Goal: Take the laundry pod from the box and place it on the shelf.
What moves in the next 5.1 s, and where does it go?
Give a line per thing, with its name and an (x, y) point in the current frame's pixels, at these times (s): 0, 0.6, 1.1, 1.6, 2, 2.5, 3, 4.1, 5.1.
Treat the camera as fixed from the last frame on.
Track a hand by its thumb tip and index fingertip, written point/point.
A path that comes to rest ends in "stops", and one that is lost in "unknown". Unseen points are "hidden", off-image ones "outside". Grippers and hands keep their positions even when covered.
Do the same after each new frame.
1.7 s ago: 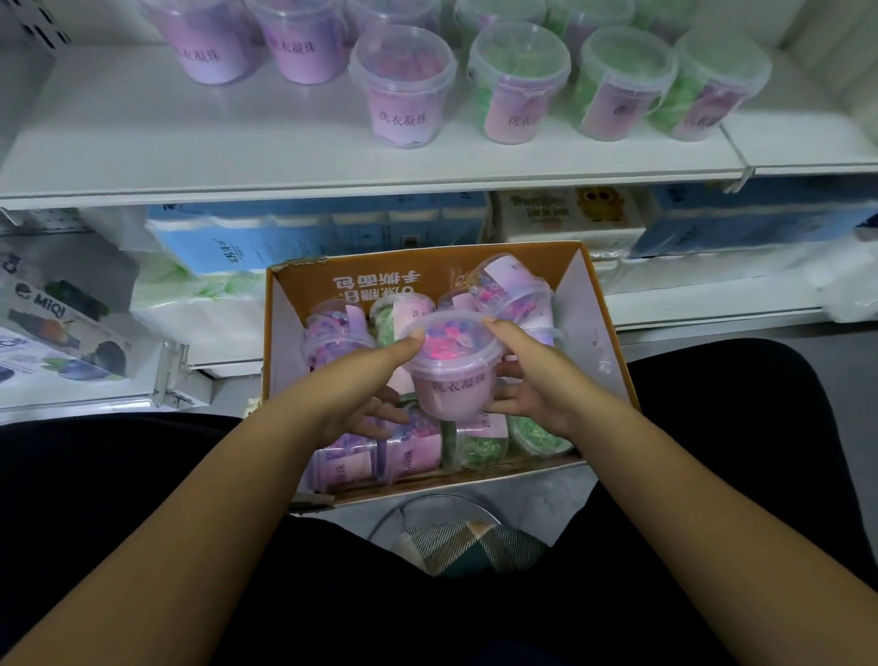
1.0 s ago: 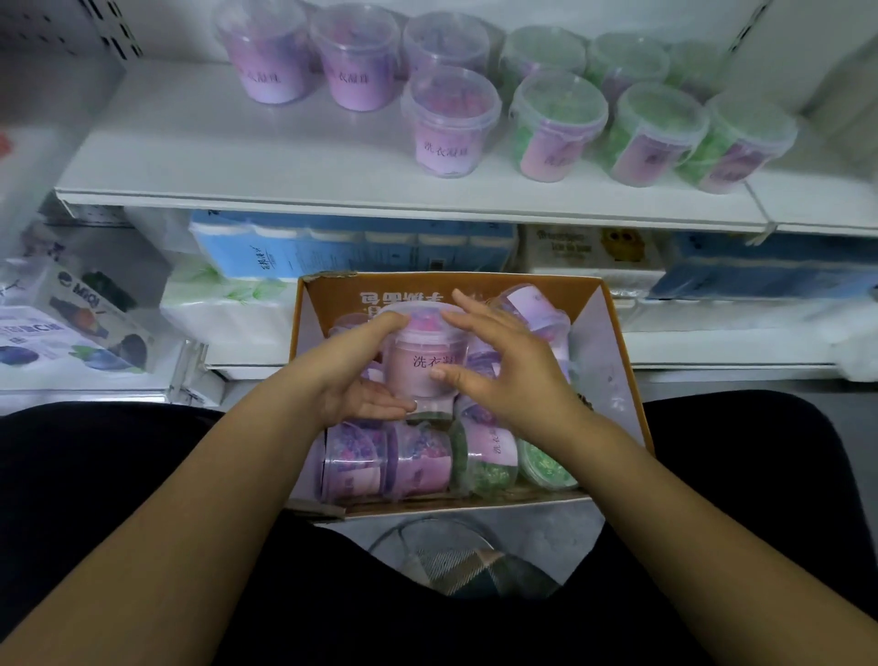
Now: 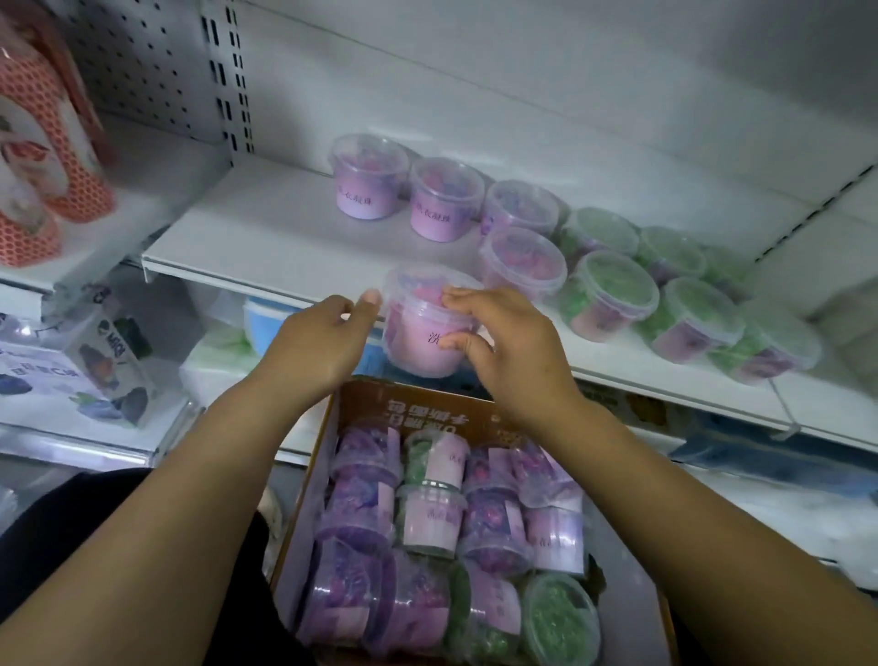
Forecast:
pink-purple laundry pod tub: (428, 321) (415, 251) (419, 241) (435, 246) stops
pink-purple laundry pod tub: (546, 475) (546, 475) (546, 475) (546, 475) (549, 470) (552, 463) (527, 452) (434, 358) (334, 208)
left hand: (373, 288)/(360, 318) (352, 328)/(320, 286) (357, 327)/(325, 285) (349, 331)/(311, 299) (367, 414)/(324, 400) (389, 445)/(357, 437) (407, 446)/(359, 444) (406, 389)/(398, 324) (240, 233)/(245, 262)
right hand: (451, 338)/(449, 301) (431, 279)/(428, 255) (430, 276)/(427, 248) (428, 280)/(445, 250) (498, 428)/(507, 415) (530, 479)/(584, 464) (514, 472)/(565, 455) (451, 358)/(445, 330) (298, 202)/(328, 167)

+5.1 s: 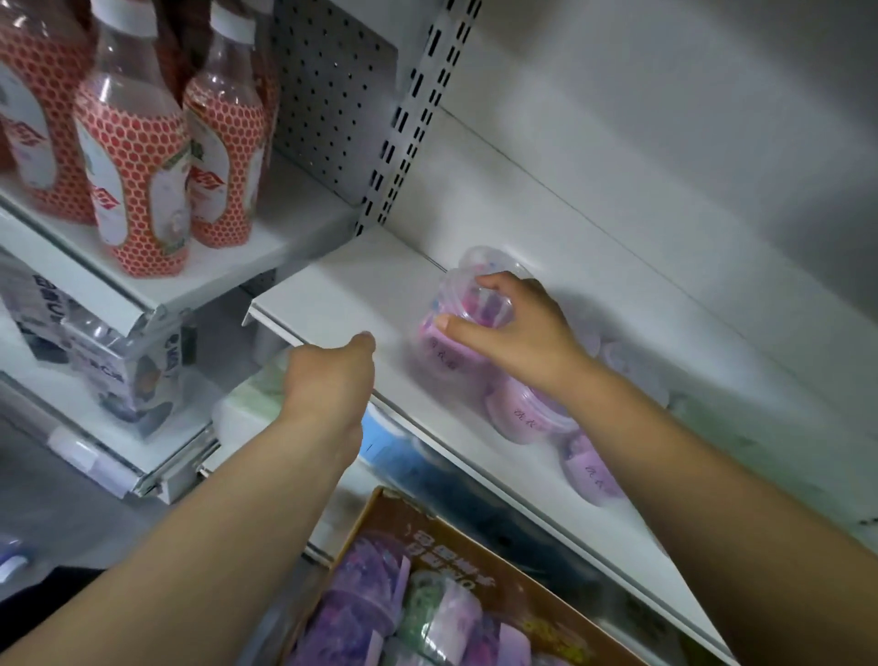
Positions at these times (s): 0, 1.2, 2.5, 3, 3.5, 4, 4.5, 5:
left hand: (366, 327)/(353, 351) (359, 339)/(353, 364) outside/(296, 626) outside outside/(229, 662) outside/(229, 665) outside outside
right hand: (439, 320)/(471, 285) (451, 358)/(506, 311) outside outside outside outside outside outside

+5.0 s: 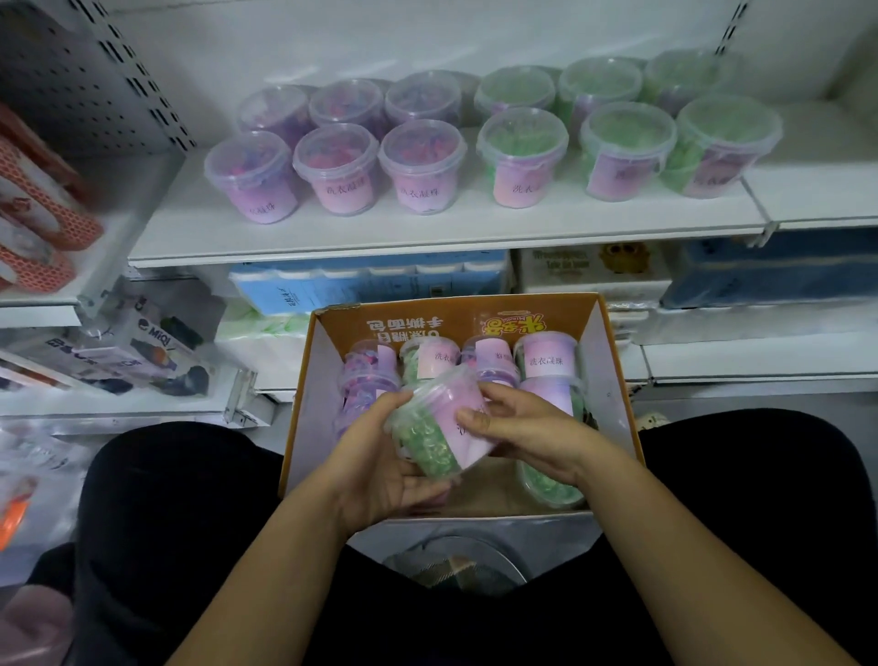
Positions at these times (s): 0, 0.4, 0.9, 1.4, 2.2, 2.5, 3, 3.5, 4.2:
green laundry pod tub: (442, 423) (481, 344) (536, 275) (556, 49) (531, 49) (529, 52) (520, 70) stops
left hand: (418, 395)/(443, 422) (470, 319)/(458, 336) (575, 228)/(524, 266) (604, 8)/(528, 10) (569, 31)/outside (563, 34)/(514, 4) (494, 110)/(479, 113) (406, 344)/(350, 343) (393, 449)/(291, 418)
right hand: (456, 420)/(450, 398) (467, 374)/(489, 301) (532, 298)/(557, 226) (602, 187)/(601, 166) (570, 221)/(567, 204) (570, 220)/(568, 205) (567, 214)/(561, 213) (507, 369)/(513, 367) (545, 472)/(573, 429)

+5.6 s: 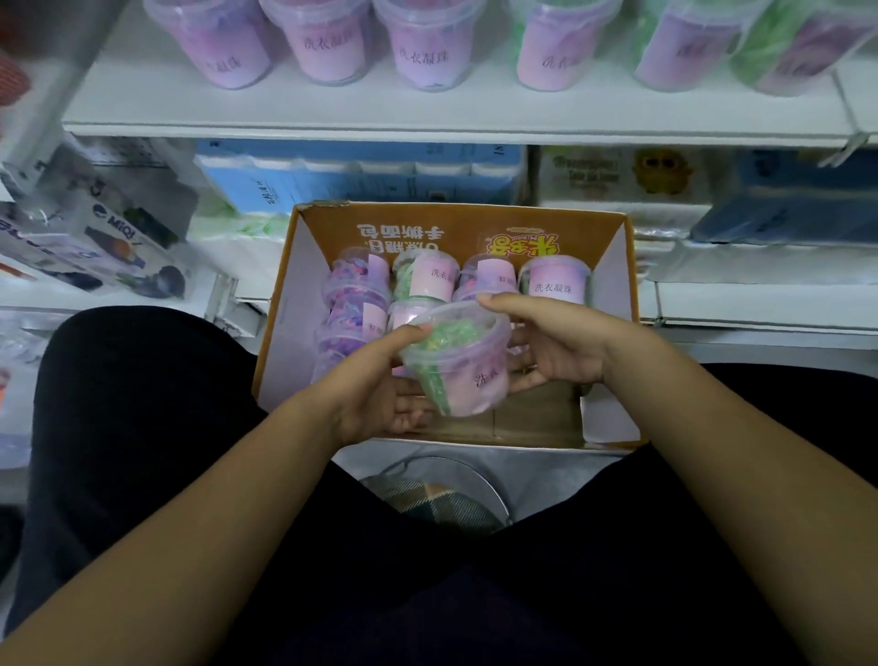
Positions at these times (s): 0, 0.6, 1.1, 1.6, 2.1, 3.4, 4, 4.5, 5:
green laundry pod tub: (457, 358) (492, 280) (576, 212) (692, 49) outside outside outside stops
left hand: (436, 333)/(443, 357) (467, 250)/(471, 277) (610, 203)/(580, 164) (757, 16)/outside outside outside (605, 85)/(577, 35) (353, 296)/(274, 270) (315, 326)/(270, 324)
right hand: (474, 308)/(471, 327) (526, 226)/(508, 249) (626, 140)/(591, 170) (816, 22)/(744, 88) (758, 51)/(761, 51) (709, 88)/(725, 74) (635, 170)/(643, 142) (499, 322)/(508, 289) (481, 368)/(489, 342)

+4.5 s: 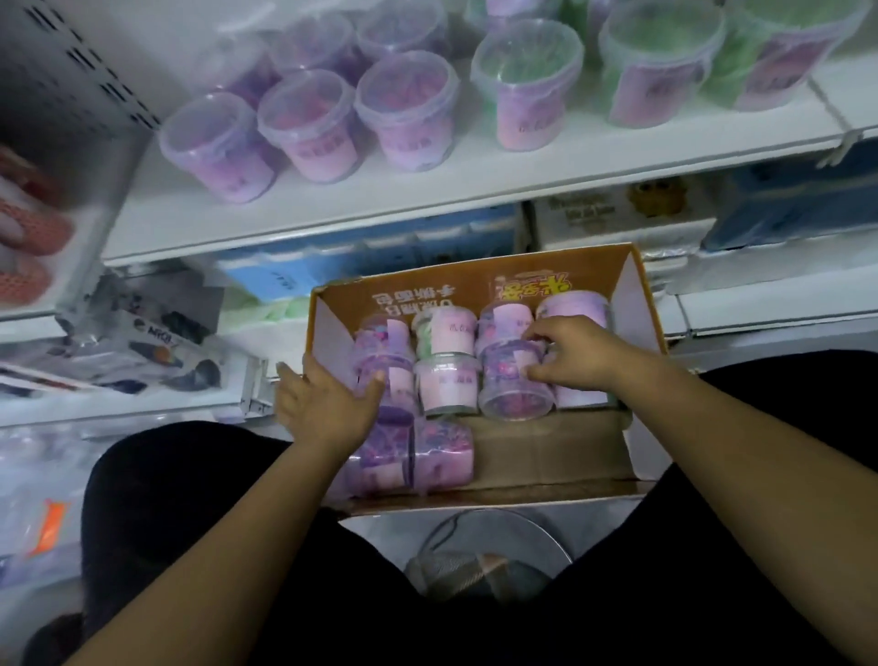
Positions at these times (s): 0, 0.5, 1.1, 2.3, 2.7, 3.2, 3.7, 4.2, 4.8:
pink-purple laundry pod tub: (514, 380) (507, 382) (486, 386) (339, 226) (343, 24) outside outside outside outside
left hand: (376, 371)/(299, 358) (344, 408)/(301, 407) (336, 381)/(305, 371) (240, 174)/(299, 227) (281, 177)/(282, 207) (322, 186)/(292, 168) (329, 186)/(297, 172) (324, 184)/(296, 174) (315, 193)/(307, 193)
right hand: (522, 372)/(525, 337) (514, 419)/(517, 391) (477, 374)/(503, 340) (313, 233)/(303, 181) (336, 30)/outside outside outside outside (390, 28)/outside

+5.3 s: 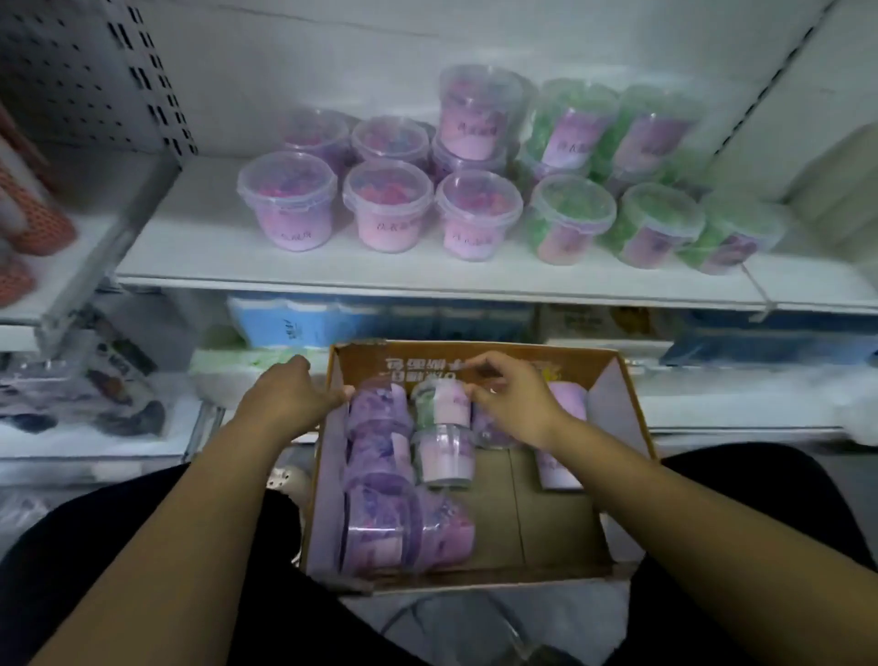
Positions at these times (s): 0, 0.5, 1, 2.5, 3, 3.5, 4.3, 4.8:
pink-purple laundry pod tub: (442, 530) (437, 535) (451, 536) (454, 389) (441, 314) (417, 139) (377, 103) (379, 108)
left hand: (350, 388)/(307, 372) (325, 492)/(300, 511) (330, 481)/(298, 503) (427, 331)/(427, 386) (395, 281)/(398, 338) (323, 268)/(295, 265) (318, 246)/(294, 260) (320, 245)/(296, 264)
right hand: (464, 390)/(460, 373) (421, 538)/(440, 523) (445, 534)/(468, 531) (473, 401)/(475, 356) (467, 317)/(465, 280) (435, 137)/(445, 114) (383, 95)/(391, 79) (399, 117)/(396, 97)

